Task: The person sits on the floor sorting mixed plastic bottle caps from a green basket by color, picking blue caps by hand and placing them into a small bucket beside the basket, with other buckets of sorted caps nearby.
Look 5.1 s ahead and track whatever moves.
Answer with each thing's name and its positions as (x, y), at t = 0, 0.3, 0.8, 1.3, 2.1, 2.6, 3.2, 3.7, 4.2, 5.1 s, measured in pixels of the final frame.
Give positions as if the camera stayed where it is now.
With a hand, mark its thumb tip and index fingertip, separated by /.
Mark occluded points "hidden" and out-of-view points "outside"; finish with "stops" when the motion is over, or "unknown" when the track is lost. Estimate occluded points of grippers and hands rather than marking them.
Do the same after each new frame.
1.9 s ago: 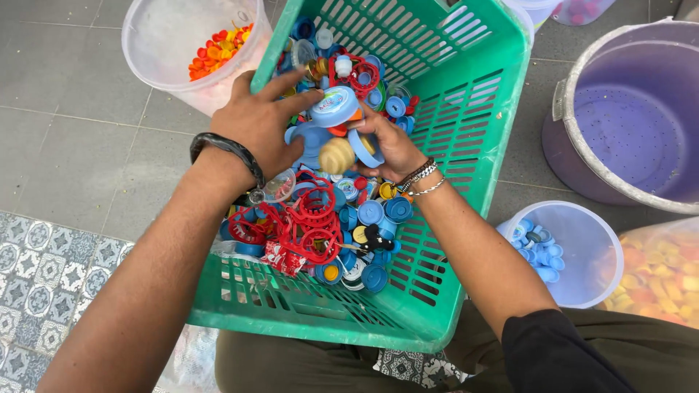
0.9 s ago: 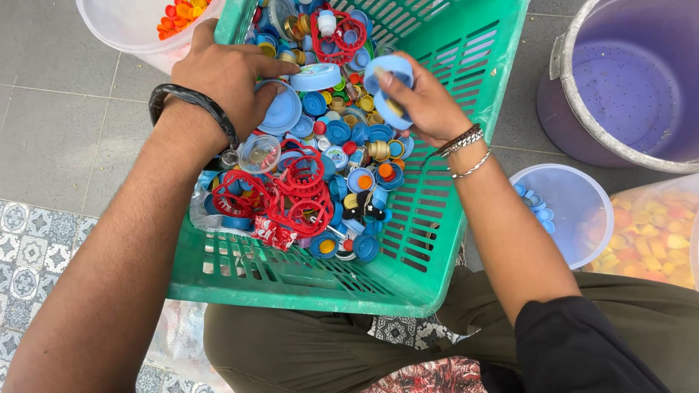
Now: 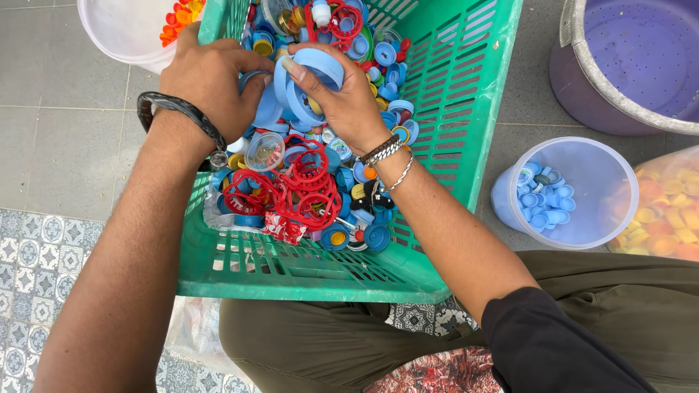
green plastic basket: (344, 136) (342, 138) (343, 143) (340, 149) (330, 162) (312, 158) (298, 155) (328, 104) (338, 99) (327, 105)
bunch of large light blue lids: (308, 85) (308, 58) (308, 54) (335, 60) (293, 132) (555, 131) (548, 178) stops
large light blue round lid: (262, 100) (263, 91) (267, 86) (259, 77) (263, 85) (508, 118) hidden hidden hidden hidden
red plastic ring handle: (335, 22) (335, 22) (335, 22) (335, 22) (335, 22) (335, 22) (335, 22) (335, 22) (304, 31) (313, 42)
left hand: (261, 81)/(268, 71) (254, 69)/(261, 59) (260, 71)/(260, 60) (260, 67)/(252, 51) (275, 74)/(280, 54) unknown
right hand: (295, 72)/(289, 50) (290, 59)/(294, 23) (291, 73)/(280, 49) (317, 42)/(329, 22) (287, 111)/(267, 99) (529, 141)/(516, 117) (525, 142)/(520, 125) (365, 78)/(360, 52) (317, 63)/(309, 34) (367, 43)/(352, 36)

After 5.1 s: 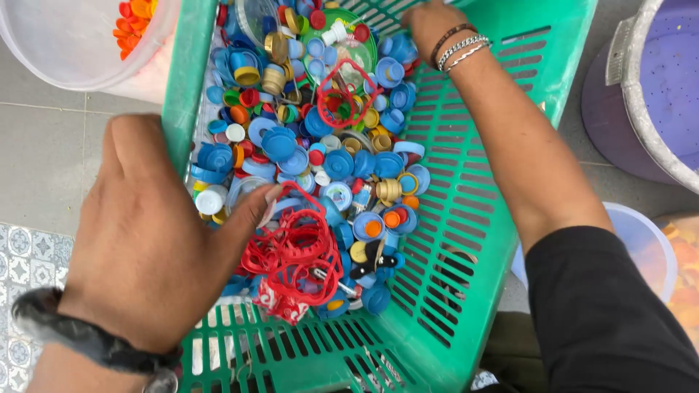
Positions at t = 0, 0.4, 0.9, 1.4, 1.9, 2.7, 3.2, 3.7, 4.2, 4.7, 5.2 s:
green plastic basket: (355, 180) (366, 151) (360, 153) (370, 159) (356, 164) (368, 162) (371, 158) (364, 159) (369, 159) (375, 156) (366, 156)
handful of small light blue caps: hidden hidden hidden (430, 49) (411, 54) (408, 59) (427, 42) (422, 42) (394, 61) (354, 36) (375, 43)
left hand: (260, 195)/(161, 138) (269, 187)/(170, 111) (267, 186)/(167, 120) (270, 194)/(173, 123) (264, 191)/(160, 124) (277, 175)/(178, 113) (276, 186)/(174, 126) (271, 182)/(169, 119) (274, 188)/(169, 130) (278, 187)/(176, 124) (273, 188)/(166, 131)
right hand: (414, 47)/(395, 32) (406, 43)/(408, 35) (413, 46)/(416, 38) (388, 55)/(386, 40) (405, 39)/(403, 32) (402, 67)/(406, 63) (411, 67)/(411, 62) (406, 47)/(409, 36) (385, 30)/(383, 32) (349, 47)/(351, 34) (370, 50)/(368, 26)

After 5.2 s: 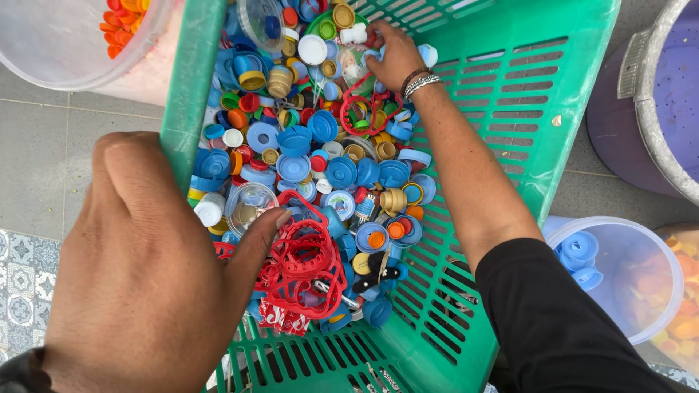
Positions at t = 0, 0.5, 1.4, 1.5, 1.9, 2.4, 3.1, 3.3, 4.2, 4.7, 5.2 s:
green plastic basket: (371, 180) (374, 176) (383, 203) (376, 237) (344, 252) (318, 231) (350, 246) (345, 247) (356, 228) (306, 319) (337, 260)
handful of small light blue caps: (374, 53) (404, 54) (434, 46) (481, 51) (604, 314) (552, 275) (565, 279) (565, 276) (567, 286) hidden hidden
clear round plastic lid: (262, 20) (262, 20) (262, 20) (262, 20) (262, 20) (262, 20) (262, 20) (262, 20) (262, 20) (262, 20) (248, 33)
left hand: (279, 226)/(164, 175) (279, 221)/(170, 163) (297, 202)/(200, 150) (294, 215)/(191, 164) (246, 230)/(136, 174) (195, 201)/(120, 170) (196, 230)/(103, 174) (194, 229)/(100, 178) (213, 203)/(114, 150) (207, 269)/(114, 218) (219, 289)/(104, 231)
right hand: (369, 61)/(367, 36) (400, 61)/(399, 47) (423, 51)/(434, 35) (469, 70)/(478, 46) (594, 336)/(592, 305) (548, 295)/(547, 272) (562, 310)/(559, 268) (568, 311)/(561, 273) (571, 318)/(568, 285) (453, 225)/(454, 185) (221, 68)/(235, 52)

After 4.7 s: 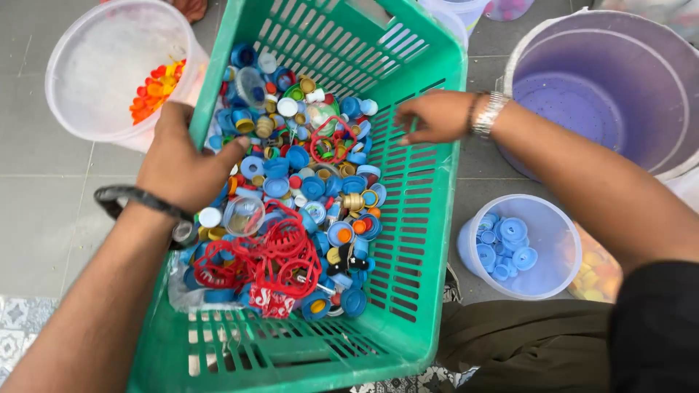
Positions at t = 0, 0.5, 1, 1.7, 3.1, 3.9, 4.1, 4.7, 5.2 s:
green plastic basket: (311, 191) (319, 115) (326, 130) (328, 117) (315, 122) (302, 197) (303, 200) (326, 219) (310, 202)
light blue cap with white top: hidden hidden hidden hidden hidden (271, 129) (250, 142) (352, 140) (546, 247)
clear round plastic lid: (251, 86) (255, 76) (275, 111) (305, 162) stops
left hand: (248, 140)/(198, 117) (257, 139)/(201, 103) (262, 145)/(202, 106) (260, 148)/(205, 110) (257, 149)/(192, 115) (267, 173)/(227, 95) (264, 184)/(237, 108) (270, 199)/(263, 148) (254, 157)/(213, 86)
right hand: (406, 143)/(403, 123) (239, 95)/(247, 85) (265, 148)/(259, 134) (302, 112)/(296, 109) (348, 94)/(351, 89) (284, 143)/(278, 109) (255, 158)/(254, 126) (346, 146)/(337, 111) (528, 227)/(522, 190)

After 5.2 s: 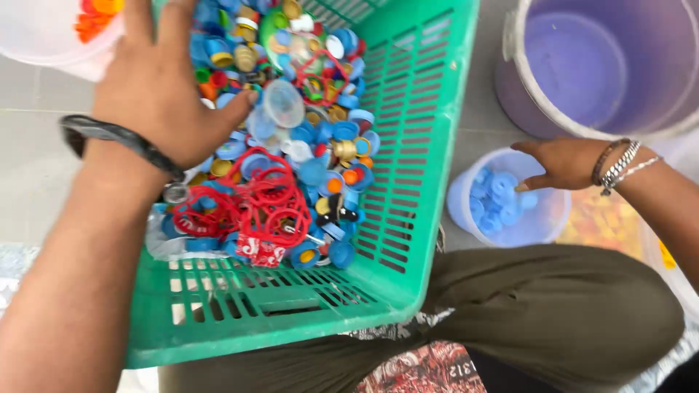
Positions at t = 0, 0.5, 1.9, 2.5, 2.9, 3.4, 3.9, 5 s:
green plastic basket: (306, 153) (286, 78) (297, 49) (297, 172) (306, 178) (307, 156) (287, 162) (292, 123)
handful of small blue caps: hidden hidden hidden (230, 97) (220, 103) (191, 88) (176, 107) (303, 47)
left hand: (241, 100)/(190, 3) (197, 84)/outside (221, 81)/outside (230, 113)/(209, 95) (219, 104)/(205, 88) (181, 74)/(179, 75) (149, 89)/(156, 97) (202, 87)/(173, 37)
right hand: (513, 182)/(507, 147) (279, 36)/(268, 24) (283, 32)/(274, 7) (234, 119)/(206, 74) (223, 129)/(212, 92) (195, 114)/(187, 76) (180, 133)/(174, 96) (292, 53)/(297, 43)

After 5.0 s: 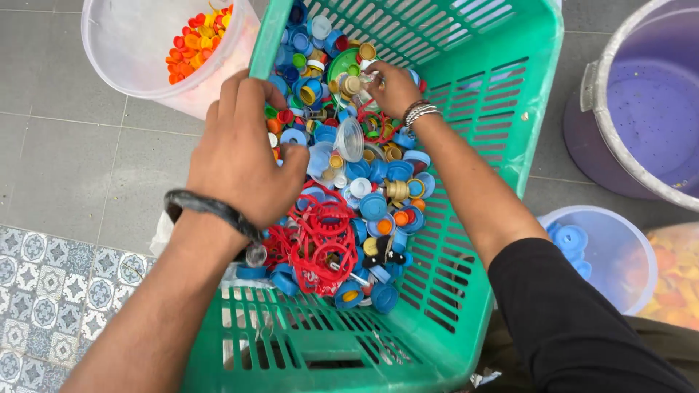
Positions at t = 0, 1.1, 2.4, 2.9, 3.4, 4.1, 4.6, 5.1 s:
green plastic basket: (377, 186) (383, 95) (391, 92) (395, 83) (388, 84) (369, 97) stops
handful of small blue caps: (375, 80) (332, 48) (334, 32) hidden hidden (338, 65) (331, 60) (323, 54)
left hand: (294, 146)/(275, 102) (295, 161)/(287, 116) (303, 158)/(295, 115) (311, 157)/(305, 123) (311, 162)/(303, 130) (295, 156)/(285, 121) (297, 155)/(288, 123) (303, 138)/(285, 112)
right hand: (364, 85)/(370, 75) (328, 30)/(324, 43) (334, 18)/(323, 25) (300, 37)/(299, 31) (282, 25)/(283, 24) (332, 77)/(326, 61) (322, 84)/(309, 66) (313, 63)/(314, 53)

